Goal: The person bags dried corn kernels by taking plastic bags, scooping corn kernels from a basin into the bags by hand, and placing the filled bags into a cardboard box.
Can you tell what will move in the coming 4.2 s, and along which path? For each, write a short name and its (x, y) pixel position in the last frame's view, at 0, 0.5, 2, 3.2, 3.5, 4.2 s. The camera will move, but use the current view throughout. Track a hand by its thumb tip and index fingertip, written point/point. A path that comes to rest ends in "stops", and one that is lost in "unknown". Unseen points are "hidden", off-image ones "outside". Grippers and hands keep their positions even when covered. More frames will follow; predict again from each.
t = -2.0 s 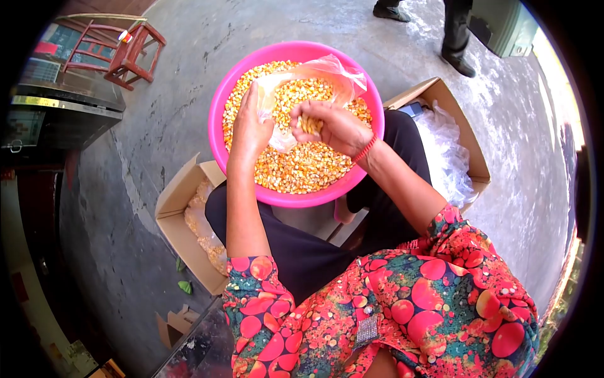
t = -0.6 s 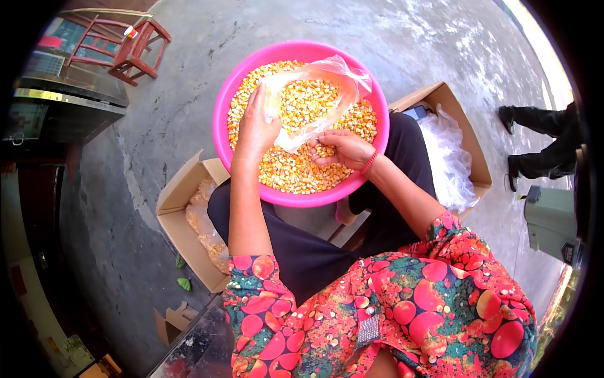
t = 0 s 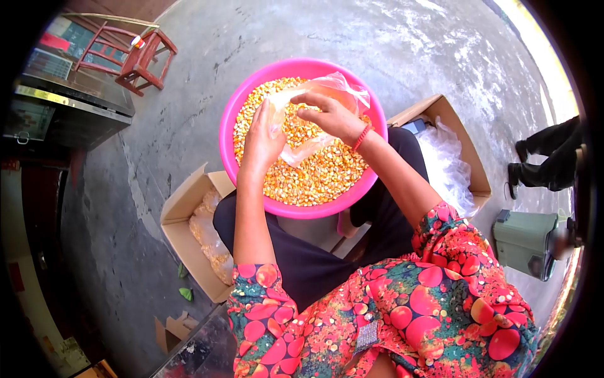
clear plastic bag of corn kernels: (304, 125) (311, 117) (307, 122) (310, 114) (312, 113) (304, 111)
left hand: (280, 133)/(266, 98) (278, 129)/(261, 94) (280, 131)/(274, 128) (268, 102)/(279, 105) (257, 100)/(276, 100) (269, 104)/(269, 99)
right hand: (299, 110)/(290, 107) (307, 180)/(306, 175) (331, 96)/(323, 71) (345, 162)/(343, 160) (328, 152)/(330, 142) (314, 141)/(309, 152)

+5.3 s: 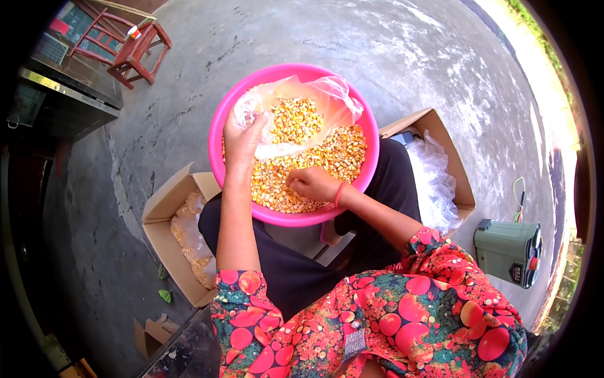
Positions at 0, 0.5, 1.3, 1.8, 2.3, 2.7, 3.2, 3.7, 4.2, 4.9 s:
left hand: (265, 112)/(255, 96) (256, 115)/(259, 101) stops
right hand: (290, 187)/(287, 182) (309, 132)/(296, 134) (286, 199)/(287, 192) (307, 171)/(301, 178) (300, 112)/(293, 102) (299, 185)/(299, 178) (302, 170)/(297, 177) (304, 120)/(290, 120) (297, 176)/(293, 168) (303, 169)/(297, 181)

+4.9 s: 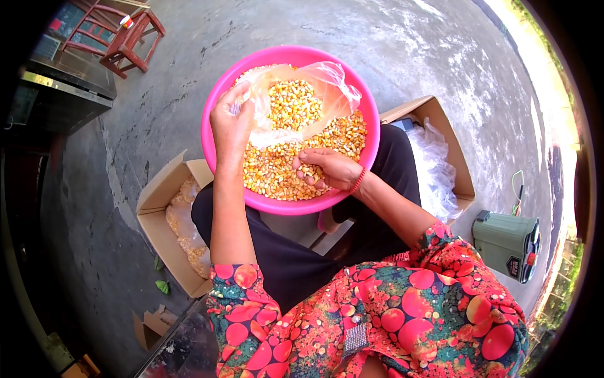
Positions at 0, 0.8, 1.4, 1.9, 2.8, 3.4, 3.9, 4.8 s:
clear plastic bag of corn kernels: (296, 103) (294, 104) (295, 104) (292, 100) (298, 105) (295, 100) (284, 113) (316, 199)
left hand: (250, 101)/(247, 87) (249, 98)/(245, 86) (249, 101)/(247, 87) (252, 99)/(249, 87) (263, 100)/(253, 85) (267, 113)/(248, 81) (243, 122)/(234, 95) (314, 184)/(309, 151)
right hand: (301, 155)/(295, 167) (283, 156)/(278, 165) (290, 164)/(290, 169) (294, 119)/(285, 129) (291, 180)/(291, 175) (296, 130)/(283, 130) (331, 94)/(327, 84) (305, 181)/(293, 166)

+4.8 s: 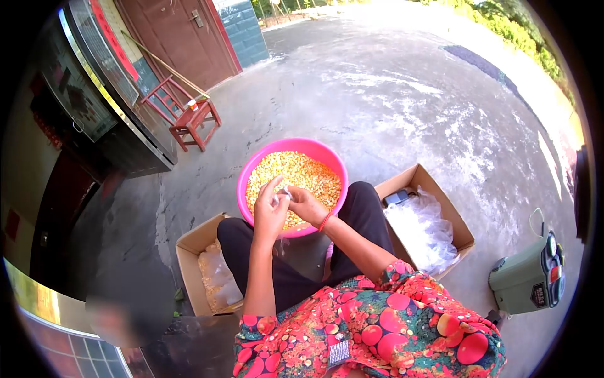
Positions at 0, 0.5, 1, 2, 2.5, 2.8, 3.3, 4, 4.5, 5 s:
clear plastic bag of corn kernels: (288, 210) (290, 210) (288, 210) (293, 238) (282, 232) (307, 238) (308, 247) (310, 250) (312, 268) (303, 276)
left hand: (285, 197)/(281, 178) (274, 221)/(264, 211) (272, 207)/(276, 204) (282, 215)/(282, 208) (293, 212)/(289, 193) (305, 240)/(303, 216) (309, 268)/(305, 222) (307, 248)/(313, 253) (305, 253)/(309, 250) (292, 256)/(294, 255)
right hand: (282, 199)/(277, 191) (285, 186)/(279, 180) (285, 226)/(284, 205) (287, 213)/(289, 209) (285, 243)/(274, 210) (290, 254)/(276, 240) (288, 242)/(276, 225) (311, 206)/(307, 223) (305, 247)/(292, 208) (299, 261)/(274, 248)

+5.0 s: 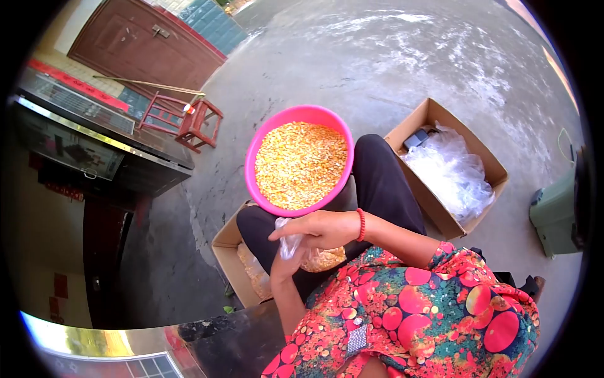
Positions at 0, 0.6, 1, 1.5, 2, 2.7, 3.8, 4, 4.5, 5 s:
clear plastic bag of corn kernels: (316, 256) (305, 260) (307, 261) (305, 269) (231, 276) (220, 255) hidden hidden hidden hidden
left hand: (304, 237)/(307, 234) (294, 237)/(304, 241) (301, 245)/(297, 237) (296, 250)/(300, 248) (202, 260)/(211, 254) (210, 253)/(211, 251) (218, 202)/(217, 199) (231, 189)/(228, 181) (243, 196)/(242, 189) (246, 196)/(245, 191)
right hand: (305, 244)/(275, 238) (298, 234)/(278, 224) (302, 243)/(286, 242) (303, 246)/(300, 239) (297, 219)/(292, 220) (326, 221)/(324, 223) (344, 165)/(339, 170) (414, 133)/(412, 135) (472, 204)/(477, 201) (491, 179)/(494, 179)

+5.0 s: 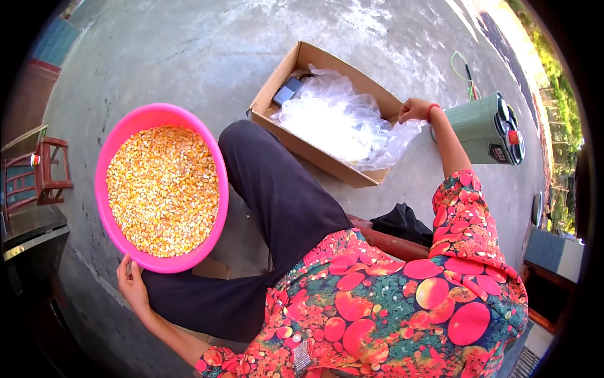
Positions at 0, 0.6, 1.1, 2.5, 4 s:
empty clear plastic bag: (393, 144) (223, 227) (188, 223) (187, 285) (209, 216)
left hand: (132, 262)/(128, 254) (156, 225)/(147, 189) (137, 244)/(130, 237) (150, 329)/(164, 328) (206, 257)/(199, 251)
right hand: (404, 126)/(405, 123) (287, 173)/(259, 159) (246, 134)/(239, 130) (187, 241)/(163, 241) (245, 172)/(240, 162)

